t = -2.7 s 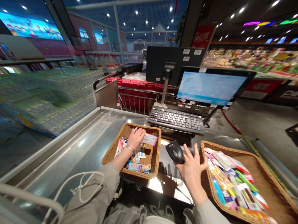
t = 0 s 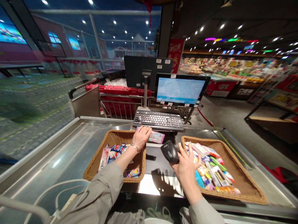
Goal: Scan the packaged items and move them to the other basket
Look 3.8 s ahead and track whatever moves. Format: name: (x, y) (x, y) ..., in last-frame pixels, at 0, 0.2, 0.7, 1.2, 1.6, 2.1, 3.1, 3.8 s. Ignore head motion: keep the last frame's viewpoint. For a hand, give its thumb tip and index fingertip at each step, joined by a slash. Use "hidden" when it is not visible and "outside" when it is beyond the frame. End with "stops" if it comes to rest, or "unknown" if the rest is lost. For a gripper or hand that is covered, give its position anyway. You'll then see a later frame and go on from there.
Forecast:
black barcode scanner: (169, 152) (173, 153) (187, 157) (201, 164) (213, 171) (227, 180) (255, 196) (197, 151)
long flat pink package: (156, 137) (158, 137) (168, 139) (180, 143) (190, 148) (204, 154) (226, 170) (226, 170)
left hand: (148, 134)/(152, 129) (151, 135)/(155, 130) (166, 144)/(164, 132) (178, 149)/(176, 135) (188, 154)/(185, 140) (201, 160)/(200, 146) (216, 157)/(223, 150) (170, 145)/(171, 135)
right hand: (173, 157)/(173, 153) (177, 158)/(177, 155) (189, 162)/(190, 158) (202, 170)/(203, 167) (213, 175)/(217, 172) (226, 184)/(232, 183) (250, 198)/(253, 201) (196, 153)/(199, 150)

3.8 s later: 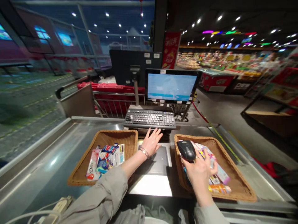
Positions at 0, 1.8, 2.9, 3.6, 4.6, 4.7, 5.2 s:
black barcode scanner: (186, 151) (161, 148) (158, 149) (157, 150) (154, 151) stops
blue and red snack pack: hidden hidden (123, 142) (127, 144) (131, 138) (133, 138) (138, 139)
left hand: (160, 145)/(162, 134) (118, 150)/(116, 147) (118, 146)/(122, 143) (123, 146)/(126, 143) (127, 141)/(129, 136) (129, 141)/(130, 136) (134, 141)/(135, 137)
right hand: (185, 153)/(189, 150) (159, 152)/(163, 150) (158, 155)/(160, 150) (156, 155)/(158, 151) (155, 157)/(157, 151) (155, 157)/(157, 151) (154, 157)/(155, 153)

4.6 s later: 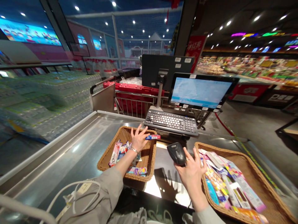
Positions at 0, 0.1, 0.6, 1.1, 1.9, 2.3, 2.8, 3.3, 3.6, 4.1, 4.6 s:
black barcode scanner: (176, 154) (176, 154) (175, 154) (176, 155) (180, 154) (188, 157) (204, 163) (221, 171) (232, 176) (252, 186) (261, 191)
blue and red snack pack: (153, 137) (154, 137) (159, 139) (162, 140) (164, 139) (168, 140) (181, 144) (194, 149) (202, 151) (213, 157) (230, 161)
left hand: (149, 139)/(150, 135) (150, 139)/(151, 135) (155, 140)/(156, 137) (157, 141)/(159, 137) (160, 140)/(161, 137) (164, 141)/(166, 137) (177, 144)/(179, 140) (192, 147)/(194, 144) (200, 150)/(203, 147) (211, 155)/(217, 153) (227, 163)/(232, 152)
right hand: (178, 160)/(179, 154) (178, 160)/(179, 154) (178, 160)/(178, 157) (179, 162)/(179, 156) (183, 161)/(183, 157) (189, 163)/(190, 161) (203, 167)/(206, 162) (218, 173)/(221, 172) (227, 177)/(234, 176) (250, 187)/(256, 186) (258, 192)/(265, 194)

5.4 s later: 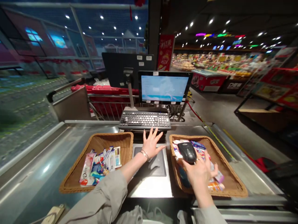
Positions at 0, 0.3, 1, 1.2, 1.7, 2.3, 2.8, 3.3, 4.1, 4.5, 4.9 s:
black barcode scanner: (187, 152) (173, 150) (153, 150) (151, 151) (150, 152) (154, 154) stops
yellow candy on a stick: hidden hidden hidden hidden hidden hidden (110, 162) (111, 160) (111, 158) (114, 150) (119, 145)
left hand: (164, 146)/(162, 133) (149, 150)/(146, 138) (115, 155)/(114, 145) (108, 161)/(110, 151) (103, 173)/(109, 168) (109, 170)/(110, 171) (107, 160)/(107, 160) (111, 160)/(109, 159) (110, 158)/(110, 156) (112, 151)/(112, 151) (116, 147)/(116, 148)
right hand: (184, 155)/(189, 153) (171, 153)/(175, 148) (151, 154)/(156, 148) (150, 154)/(154, 149) (149, 156)/(153, 152) (153, 158)/(156, 153) (152, 159)/(156, 153) (153, 159)/(156, 154) (154, 158)/(157, 151) (153, 158)/(156, 151) (153, 159)/(155, 154)

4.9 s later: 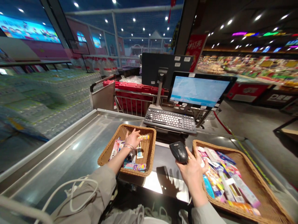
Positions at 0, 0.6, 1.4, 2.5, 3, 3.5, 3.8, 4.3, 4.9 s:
black barcode scanner: (179, 152) (174, 154) (172, 155) (172, 157) (176, 155) (183, 155) (188, 156) (199, 160) (218, 170)
yellow candy on a stick: (144, 137) (151, 137) (157, 138) (158, 140) (160, 139) (165, 140) (170, 141) (179, 144) (192, 150)
left hand: (142, 138)/(142, 139) (150, 139)/(149, 140) (155, 140)/(153, 141) (156, 142)/(155, 143) (157, 141)/(157, 143) (162, 141)/(161, 142) (166, 141)/(165, 142) (176, 144)/(175, 144) (190, 150)/(188, 150)
right hand: (179, 158)/(180, 154) (178, 161)/(177, 156) (176, 161)/(175, 157) (177, 163)/(175, 160) (180, 162)/(178, 157) (184, 161)/(184, 157) (189, 162)/(189, 159) (198, 164)/(202, 160) (217, 173)/(223, 170)

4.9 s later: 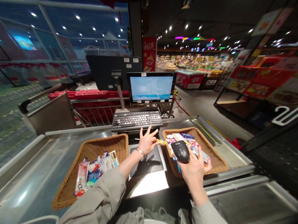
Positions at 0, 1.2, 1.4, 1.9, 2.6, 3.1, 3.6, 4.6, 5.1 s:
black barcode scanner: (180, 151) (209, 161) (213, 163) (219, 167) (212, 161) (189, 147) (165, 144) (150, 147) (150, 147)
yellow candy on a stick: (162, 142) (179, 152) (181, 151) (193, 160) stops
left hand: (159, 143)/(157, 144) (179, 147)/(180, 147) (182, 147)/(183, 148) (189, 150)/(191, 152) (184, 146)/(186, 137) (162, 146)/(163, 136) (139, 151)/(139, 141) (97, 164)/(101, 154) (99, 164)/(103, 159)
right hand: (179, 154)/(183, 150) (207, 164)/(210, 165) (210, 165)/(213, 168) (217, 170)/(220, 170) (208, 162)/(213, 163) (186, 150)/(192, 147) (163, 147)/(168, 144) (149, 151)/(152, 146) (148, 150)/(152, 146)

